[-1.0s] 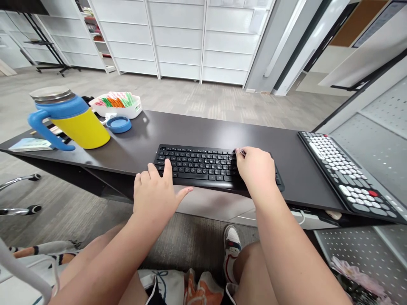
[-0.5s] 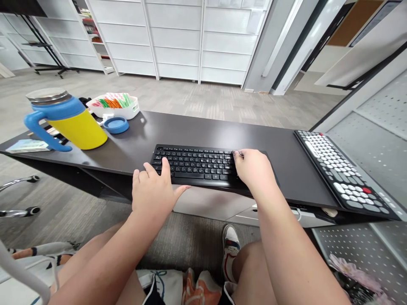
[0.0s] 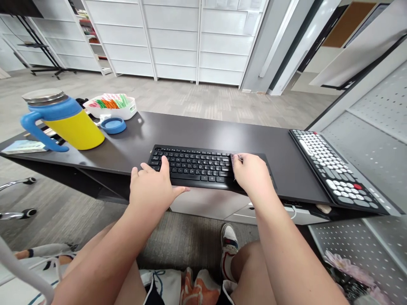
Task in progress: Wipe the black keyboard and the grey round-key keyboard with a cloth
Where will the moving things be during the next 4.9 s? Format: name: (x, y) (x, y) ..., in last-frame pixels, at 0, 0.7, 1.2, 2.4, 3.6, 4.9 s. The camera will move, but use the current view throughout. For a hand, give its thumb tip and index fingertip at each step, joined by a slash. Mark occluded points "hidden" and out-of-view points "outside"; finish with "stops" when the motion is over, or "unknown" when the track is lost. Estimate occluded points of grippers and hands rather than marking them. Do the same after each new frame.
black keyboard: (209, 169) (209, 169) (209, 169) (209, 169) (227, 149) (226, 150)
purple striped cloth: (239, 159) (234, 150) (238, 157) (257, 164) (328, 156) (322, 158)
left hand: (187, 188)/(162, 157) (192, 173)/(163, 152) (196, 177)/(163, 152) (188, 177)/(163, 152) (169, 156)/(158, 149) (169, 157)/(160, 149)
right hand: (236, 156)/(233, 166) (233, 148)/(229, 157) (235, 155)/(231, 166) (255, 149)/(256, 162) (339, 141)/(334, 149) (332, 142)/(324, 142)

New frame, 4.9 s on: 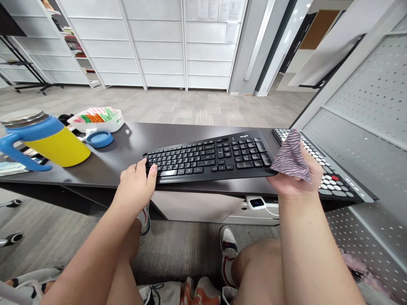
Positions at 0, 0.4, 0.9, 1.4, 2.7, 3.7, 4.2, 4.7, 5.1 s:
black keyboard: (205, 158) (204, 162) (198, 165) (197, 164) (194, 168) stops
purple striped cloth: (291, 158) (280, 157) (257, 156) (261, 153) (232, 178) (188, 187) (242, 163) (237, 158) (226, 159)
left hand: (155, 168)/(147, 160) (155, 169)/(145, 160) (159, 172)/(144, 159) (159, 171)/(144, 159) (149, 166)/(142, 161) (153, 169)/(144, 164) (158, 171)/(145, 163) (158, 173)/(145, 163) (160, 174)/(146, 163)
right hand: (297, 143)/(291, 144) (283, 143)/(278, 147) (259, 144)/(255, 147) (262, 143)/(258, 144) (238, 185)/(236, 189) (190, 176)/(184, 174) (242, 162)/(242, 160) (239, 161)/(239, 158) (223, 164)/(222, 158)

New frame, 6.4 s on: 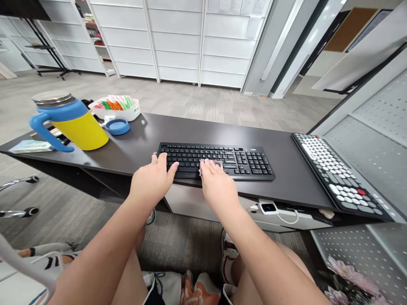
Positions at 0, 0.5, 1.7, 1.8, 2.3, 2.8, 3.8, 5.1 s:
purple striped cloth: (209, 165) (203, 172) (177, 175) (173, 173) (163, 174) (205, 176) (251, 160) hidden
right hand: (205, 174)/(202, 162) (198, 183)/(194, 170) (174, 190)/(167, 178) (168, 188)/(162, 176) (159, 188)/(153, 179) (206, 182)/(200, 174) (254, 163)/(253, 167) (218, 171)/(214, 158)

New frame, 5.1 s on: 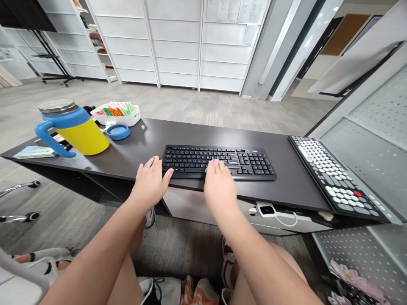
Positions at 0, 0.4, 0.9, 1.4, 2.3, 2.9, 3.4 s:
purple striped cloth: hidden (196, 163) (193, 170) (211, 173) (206, 179) (267, 151) (216, 145)
left hand: (170, 170)/(161, 160) (168, 171)/(161, 161) (170, 172)/(161, 160) (173, 170)/(169, 157) unknown
right hand: (215, 174)/(212, 162) (202, 168)/(197, 159) (195, 176)/(189, 167) (217, 161)/(206, 162) (204, 173)/(199, 173) (273, 155)/(272, 154) (218, 148)/(216, 151)

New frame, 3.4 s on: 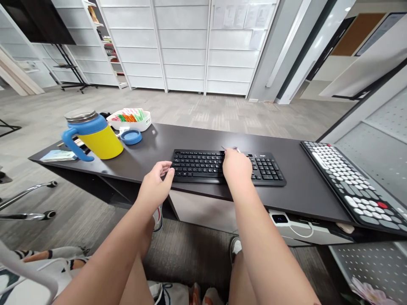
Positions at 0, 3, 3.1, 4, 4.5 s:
black keyboard: (225, 167) (229, 162) (220, 146) (173, 158) (181, 163)
purple striped cloth: (227, 150) hidden hidden (244, 178) (241, 174)
left hand: (173, 169)/(172, 164) (179, 178)/(186, 154) (177, 173)/(181, 151) (173, 158)/(178, 153) (200, 168)/(199, 158)

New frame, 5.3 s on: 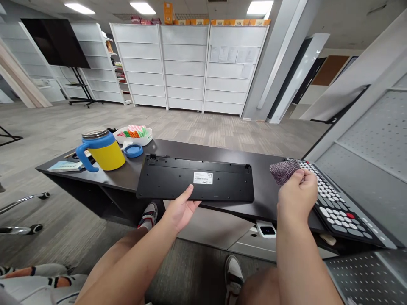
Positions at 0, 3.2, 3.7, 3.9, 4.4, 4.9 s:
purple striped cloth: hidden (259, 162) (272, 165) (265, 164) (256, 173) (253, 172)

